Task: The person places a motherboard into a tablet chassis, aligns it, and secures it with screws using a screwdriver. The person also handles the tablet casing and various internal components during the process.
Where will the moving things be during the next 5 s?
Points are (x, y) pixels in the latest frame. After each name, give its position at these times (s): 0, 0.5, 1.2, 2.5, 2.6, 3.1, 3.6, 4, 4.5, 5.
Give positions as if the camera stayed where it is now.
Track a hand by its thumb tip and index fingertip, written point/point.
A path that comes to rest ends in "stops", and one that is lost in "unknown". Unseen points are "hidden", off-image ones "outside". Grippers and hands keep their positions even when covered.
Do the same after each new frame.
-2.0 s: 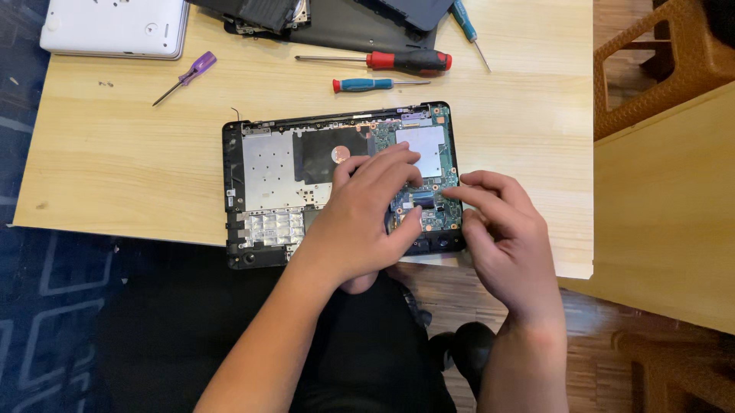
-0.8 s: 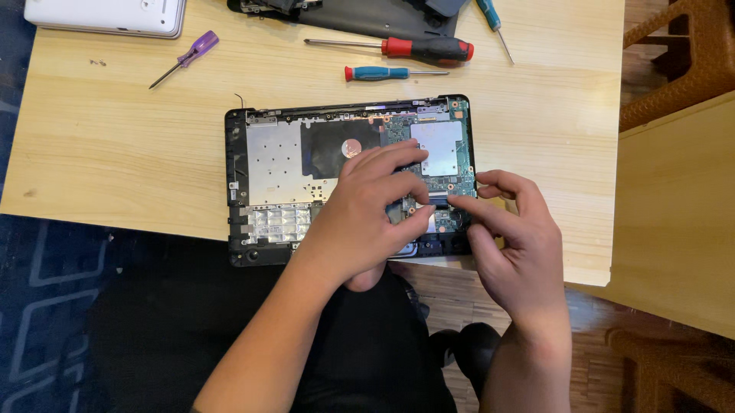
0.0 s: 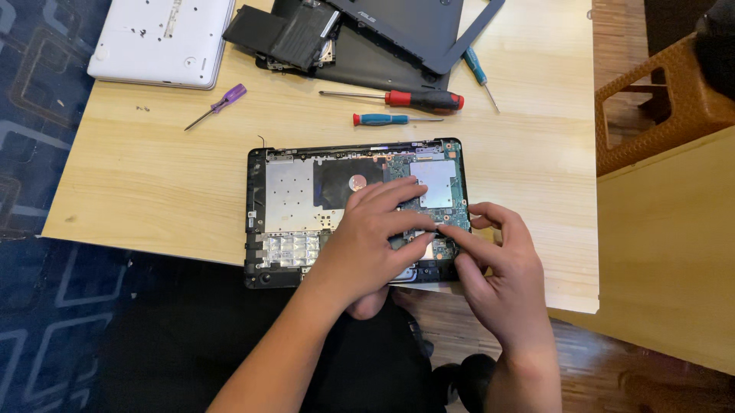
left hand: (429, 238)/(435, 232) (437, 256)/(433, 230) (439, 264)/(430, 238) (435, 261)/(424, 236) (435, 260)/(424, 235) (435, 263)/(423, 236) (435, 262)/(429, 233) stops

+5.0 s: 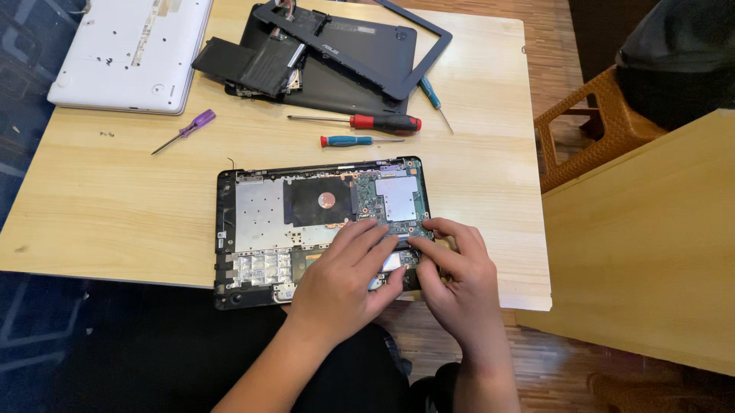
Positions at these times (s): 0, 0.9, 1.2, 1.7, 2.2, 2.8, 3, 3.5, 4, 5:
left hand: (401, 264)/(396, 238) (401, 266)/(392, 242) (399, 263)/(387, 251) (403, 267)/(392, 245) (402, 266)/(395, 242) (399, 266)/(393, 238) (398, 265)/(389, 244) (401, 266)/(394, 242) (398, 277)/(389, 237) (372, 273)/(387, 234)
right hand: (432, 256)/(409, 240) (416, 253)/(408, 240) (415, 250)/(408, 239) (413, 249)/(409, 240) (410, 246)/(410, 238) (412, 253)/(404, 239) (412, 251)/(406, 239) (412, 245)/(412, 229) (412, 275)/(398, 246) (386, 283)/(392, 244)

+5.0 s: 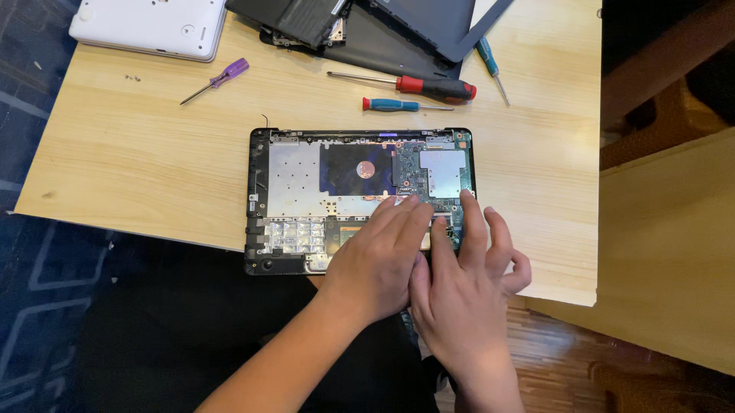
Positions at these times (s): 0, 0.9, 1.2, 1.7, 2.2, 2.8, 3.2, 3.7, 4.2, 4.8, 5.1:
left hand: (408, 251)/(429, 211) (449, 272)/(446, 217) (440, 224)/(445, 192) (451, 218)/(433, 160) (435, 188)/(430, 145) (258, 183)/(240, 148) (273, 184)/(252, 142) (340, 178)/(327, 134) (468, 236)/(446, 169) (453, 248)/(449, 183) (434, 247)/(425, 182)
right hand: (424, 263)/(433, 222) (478, 235)/(479, 195) (484, 235)/(487, 189) (484, 239)/(494, 186) (476, 245)/(471, 196) (471, 239)/(486, 184) (477, 239)/(488, 187) (480, 236)/(487, 186) (490, 239)/(494, 189) (491, 240)/(484, 193) (488, 238)/(480, 195)

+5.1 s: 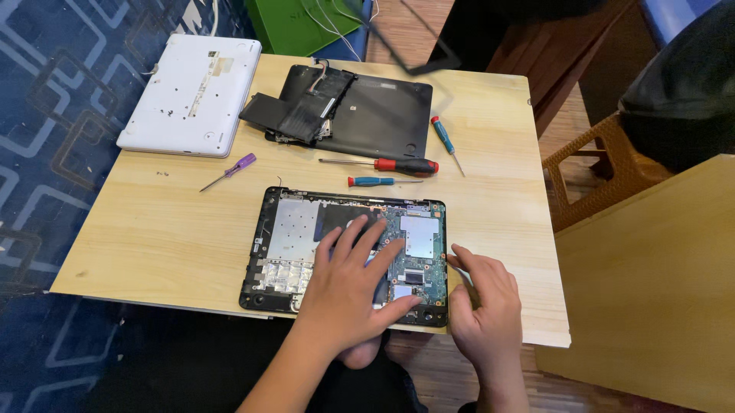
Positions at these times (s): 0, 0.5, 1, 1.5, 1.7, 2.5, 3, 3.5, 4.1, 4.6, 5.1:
left hand: (417, 299)/(403, 244) (420, 328)/(408, 248) (417, 328)/(405, 255) (418, 327)/(405, 253) (418, 327)/(405, 253) (416, 324)/(406, 253) (416, 324)/(410, 266) (416, 324)/(409, 264) (412, 334)/(426, 289) (413, 324)/(423, 284) (411, 320)/(423, 285)
right hand: (464, 289)/(452, 252) (455, 283)/(446, 257) (439, 296)/(435, 289) (431, 297)/(430, 285) (430, 301)/(429, 287) (434, 301)/(425, 288) (437, 289)/(440, 294) (439, 289)/(434, 283) (441, 286)/(432, 284) (441, 286)/(435, 284) (449, 292)/(433, 285)

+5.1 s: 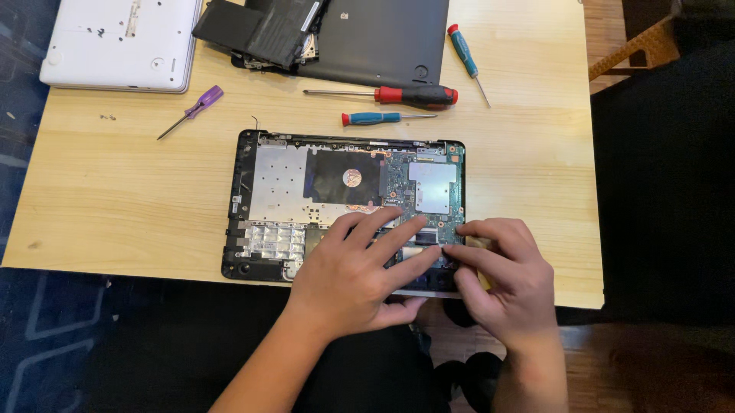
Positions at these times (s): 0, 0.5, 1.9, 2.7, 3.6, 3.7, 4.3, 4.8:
left hand: (421, 291)/(436, 253) (431, 289)/(422, 235) (428, 291)/(438, 243) (421, 286)/(423, 231) (428, 292)/(420, 232) (424, 286)/(420, 223) (432, 267)/(402, 180) (431, 266)/(420, 238)
right hand: (466, 256)/(447, 250) (466, 256)/(445, 246) (465, 250)/(446, 242) (446, 244)/(443, 233) (460, 233)/(449, 220) (464, 234)/(469, 202) (469, 237)/(459, 208) (461, 242)/(452, 206)

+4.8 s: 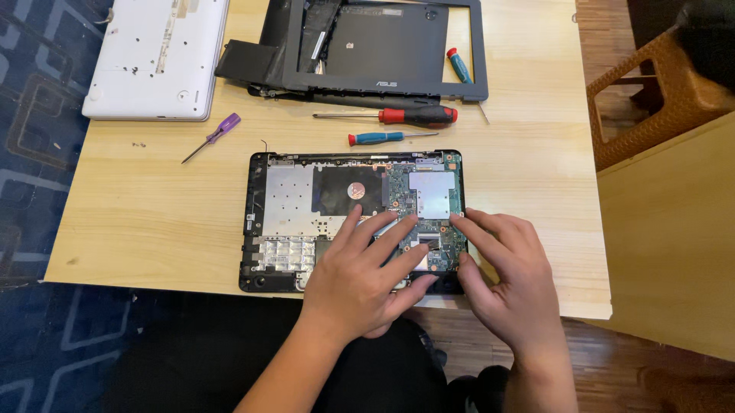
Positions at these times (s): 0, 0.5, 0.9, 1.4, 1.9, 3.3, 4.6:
left hand: (434, 276)/(423, 249) (436, 284)/(428, 245) (439, 283)/(429, 244) (443, 292)/(431, 245) (440, 297)/(411, 223) (435, 294)/(410, 272) (150, 148)/(149, 144)
right hand: (463, 252)/(452, 218) (464, 257)/(459, 213) (466, 263)/(464, 215) (467, 261)/(464, 215) (446, 269)/(431, 246) (485, 264)/(455, 265) (481, 241)/(472, 215)

